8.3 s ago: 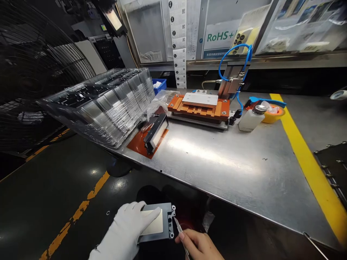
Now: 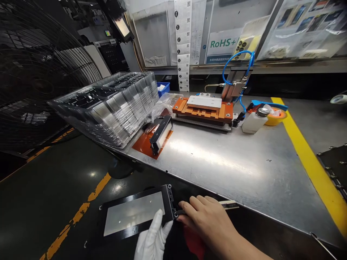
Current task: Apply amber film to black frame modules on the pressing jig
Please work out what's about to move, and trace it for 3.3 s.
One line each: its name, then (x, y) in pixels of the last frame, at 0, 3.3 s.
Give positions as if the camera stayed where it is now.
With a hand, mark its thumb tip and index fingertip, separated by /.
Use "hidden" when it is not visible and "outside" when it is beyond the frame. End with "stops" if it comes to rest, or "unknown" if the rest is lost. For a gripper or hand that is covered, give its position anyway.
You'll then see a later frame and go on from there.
black frame module: (136, 214) (183, 158)
left hand: (170, 232)/(158, 211) (180, 169)/(179, 147)

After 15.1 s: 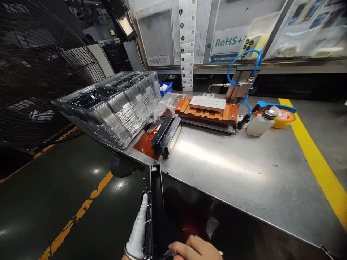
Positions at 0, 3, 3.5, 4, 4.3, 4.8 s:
black frame module: hidden (177, 223) (178, 223) (171, 217) (158, 218) (158, 219)
small craft knife: hidden hidden hidden (200, 222) (193, 228) (193, 240)

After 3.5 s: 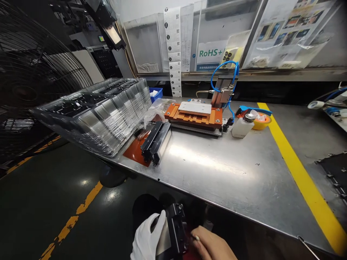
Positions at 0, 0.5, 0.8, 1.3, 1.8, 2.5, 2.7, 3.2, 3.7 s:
black frame module: (170, 233) (163, 227) (149, 229) (149, 230) (148, 233) (145, 234) (147, 236) (143, 231) (143, 231)
small craft knife: hidden (191, 228) (185, 236) (185, 248) (196, 229) (191, 232) (189, 235) (183, 240) (184, 238)
left hand: (158, 239)/(161, 211) (154, 238)/(162, 206) (147, 233)/(164, 206) (148, 231)/(168, 208) (146, 240)/(167, 211) (142, 244)/(169, 223) (139, 254)/(162, 234) (141, 239)/(164, 211) (141, 238)/(164, 209)

